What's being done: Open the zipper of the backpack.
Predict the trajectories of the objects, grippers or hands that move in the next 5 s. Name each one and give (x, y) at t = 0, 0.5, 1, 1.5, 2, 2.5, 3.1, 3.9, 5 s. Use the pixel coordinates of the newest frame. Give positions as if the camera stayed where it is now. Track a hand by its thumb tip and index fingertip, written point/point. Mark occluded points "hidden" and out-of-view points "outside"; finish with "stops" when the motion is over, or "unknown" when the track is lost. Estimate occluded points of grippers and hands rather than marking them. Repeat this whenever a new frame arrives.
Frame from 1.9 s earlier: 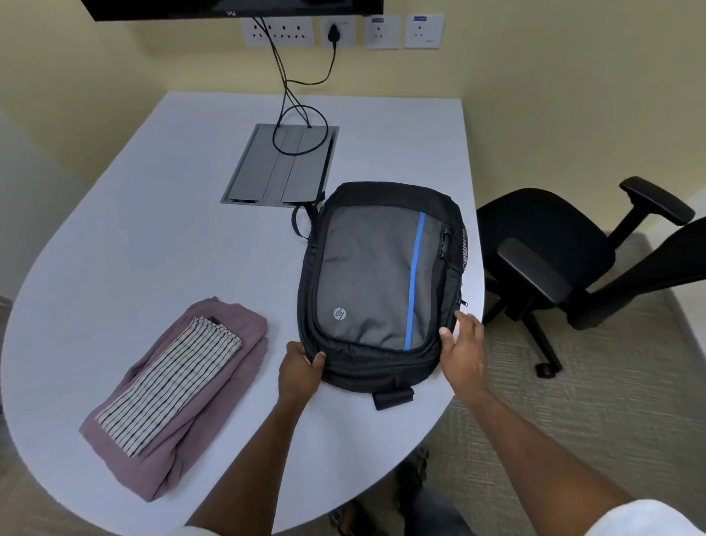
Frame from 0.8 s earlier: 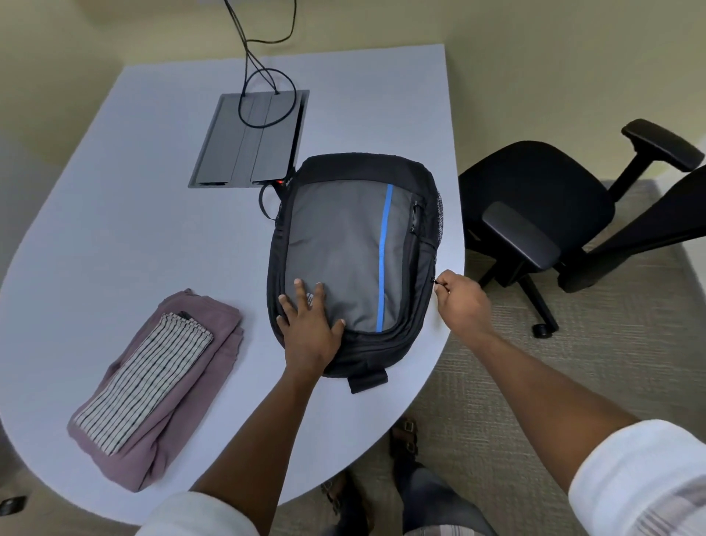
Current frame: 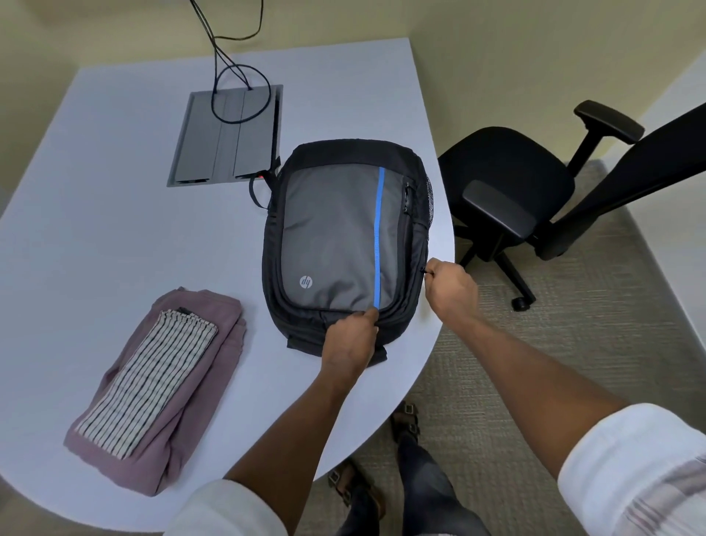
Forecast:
left hand: (373, 322)/(370, 321) (370, 331)/(367, 331) (376, 333)/(372, 331) (387, 336)/(393, 327) (384, 333)/(389, 330) (386, 333)/(390, 331) (382, 337)/(388, 337) (278, 330)/(285, 335) (248, 290)/(264, 294)
right hand: (435, 274)/(430, 282) (425, 314)/(421, 325) (400, 341)/(399, 349) (403, 339)/(395, 352) (409, 327)/(405, 323) (406, 317)/(419, 302) (396, 321)/(408, 326) (426, 298)/(430, 307) (320, 358)/(319, 342)

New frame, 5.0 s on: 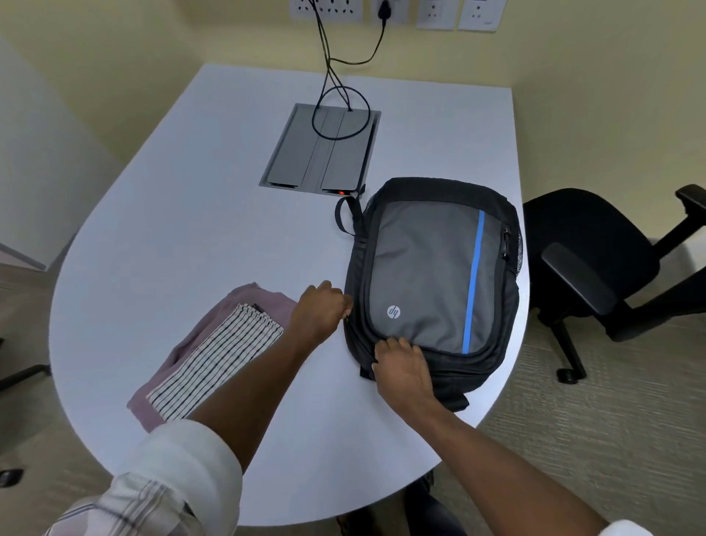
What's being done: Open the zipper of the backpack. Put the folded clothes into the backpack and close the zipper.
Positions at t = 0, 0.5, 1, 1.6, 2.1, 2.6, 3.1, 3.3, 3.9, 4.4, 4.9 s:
folded mauve and striped clothes: (215, 361) (215, 361) (215, 361) (215, 361) (215, 361) (215, 361) (236, 367) (241, 371) (254, 371) (260, 377) (271, 367)
left hand: (326, 305)/(339, 312) (326, 250)/(339, 257) (331, 241)/(340, 241) (397, 352)/(392, 349) (392, 360)/(396, 356) (301, 356)/(300, 340) (223, 365)/(200, 341) (220, 358)/(184, 330) (210, 358)/(187, 347) (215, 369)/(217, 367) (228, 365)/(217, 363)
right hand: (378, 389)/(383, 374) (377, 358)/(383, 355) (377, 356)/(384, 353) (395, 397)/(411, 385) (410, 397)/(414, 385) (363, 369)/(364, 376) (289, 387)/(292, 376) (246, 384)/(277, 367) (227, 368)/(263, 357) (226, 366)/(252, 364) (217, 373)/(281, 333)

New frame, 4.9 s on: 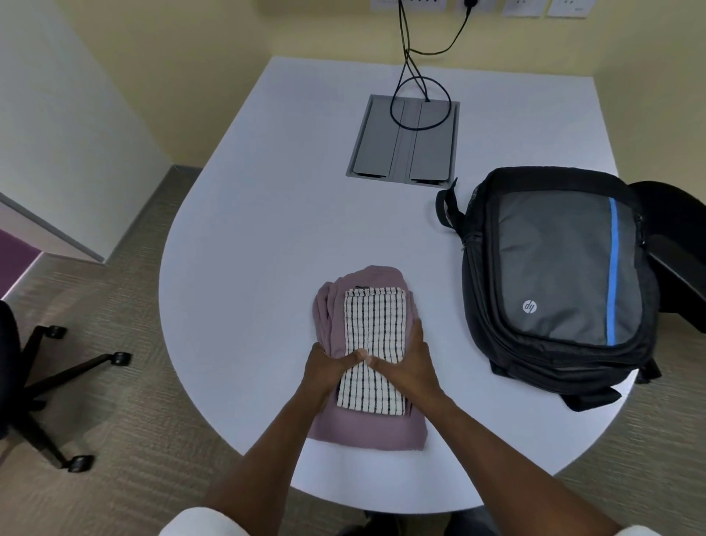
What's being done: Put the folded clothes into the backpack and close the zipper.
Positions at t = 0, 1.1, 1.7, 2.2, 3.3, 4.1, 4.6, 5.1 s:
black and grey backpack with blue stripe: (559, 279) (559, 279) (559, 279) (559, 279) (544, 272) (546, 272) (543, 272) (539, 272)
folded mauve and striped clothes: (370, 357) (372, 361) (376, 358) (410, 360) (647, 379) (649, 381) (651, 386) (664, 393)
left hand: (369, 350)/(339, 350) (349, 321)/(351, 351) (355, 331)/(364, 364) (379, 330)/(394, 360) (571, 367)/(558, 356) (582, 364)/(572, 370) (579, 363)/(575, 362) (575, 364)/(567, 352)
right hand: (362, 358)/(409, 320) (343, 380)/(377, 338) (354, 367)/(380, 332) (407, 373)/(423, 337) (687, 395)/outside (695, 398)/outside (697, 403)/outside outside

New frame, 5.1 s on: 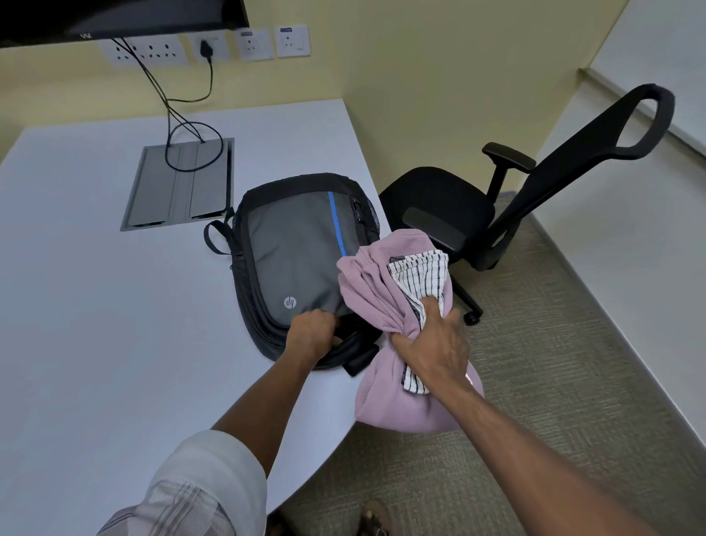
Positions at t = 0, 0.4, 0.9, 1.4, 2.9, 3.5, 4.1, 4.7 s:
black and grey backpack with blue stripe: (308, 267) (307, 266) (307, 265) (311, 264) (309, 249) (300, 219) stops
folded mauve and striped clothes: (409, 332) (410, 333) (399, 341) (376, 355) (323, 292) (317, 260) (314, 245) (316, 249)
left hand: (333, 336)/(328, 329) (333, 318)/(331, 316) (317, 267)/(313, 274) (311, 191)/(310, 197) (309, 144)/(311, 150) (319, 136)/(323, 142) (299, 116)/(301, 121) (319, 152)/(323, 158)
right hand: (390, 335)/(423, 302) (389, 336)/(423, 306) (384, 359)/(408, 320) (360, 372)/(375, 332) (303, 288)/(325, 270) (296, 243)/(321, 228) (287, 232)/(307, 213) (331, 258)/(352, 232)

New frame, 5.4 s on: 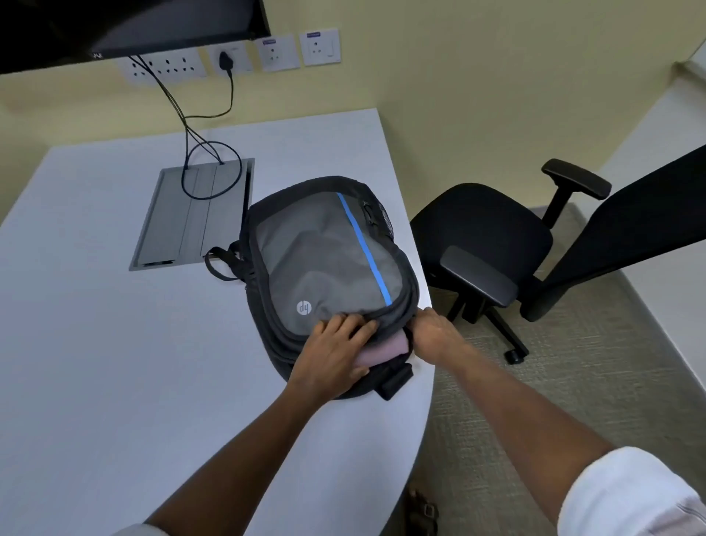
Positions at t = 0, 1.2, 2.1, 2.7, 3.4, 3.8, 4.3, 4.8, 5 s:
black and grey backpack with blue stripe: (329, 283) (339, 283) (336, 301) (322, 298) (333, 295) (332, 294) (332, 293) (326, 297) (323, 298)
left hand: (365, 368)/(370, 326) (361, 357)/(362, 326) (324, 389)/(313, 379) (261, 352)/(267, 344) (248, 306)/(247, 289) (253, 302)/(253, 296) (252, 303)/(251, 304) (231, 313)/(238, 313) (226, 319)/(234, 317)
right hand: (417, 332)/(409, 330) (404, 368)/(401, 366) (361, 405)/(348, 400) (302, 359)/(295, 355) (266, 303)/(256, 294) (262, 299)/(249, 281) (264, 304)/(252, 285) (260, 309)/(242, 300) (251, 308)/(244, 307)

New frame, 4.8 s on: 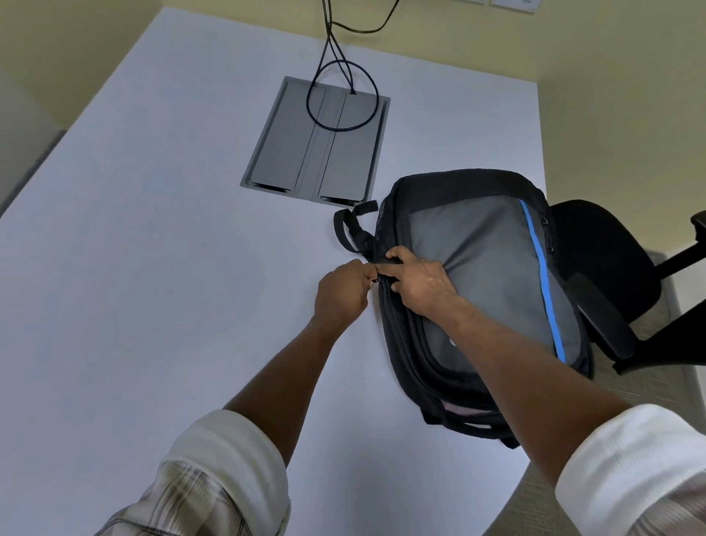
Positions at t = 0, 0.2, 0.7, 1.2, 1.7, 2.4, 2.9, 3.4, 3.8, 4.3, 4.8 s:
black and grey backpack with blue stripe: (481, 301) (480, 301) (463, 299) (458, 293) (461, 298) (462, 305) (463, 308) (470, 315) stops
left hand: (364, 278)/(369, 280) (360, 284)/(367, 285) (339, 287)/(351, 287) (346, 361)/(358, 356) (358, 369)/(361, 371) (356, 392)/(365, 388) (388, 414)/(386, 423) (394, 421)/(395, 434) (391, 427)/(404, 421) (404, 391)/(397, 407) (398, 390)/(398, 404)
right hand: (396, 284)/(376, 268) (388, 281)/(378, 276) (376, 267)/(370, 268) (381, 254)/(370, 258) (381, 286)/(359, 283) (381, 343)/(373, 351) (378, 333)/(367, 339) (422, 417)/(409, 417) (408, 421)/(408, 428) (418, 421)/(417, 427) (419, 413)/(419, 423)

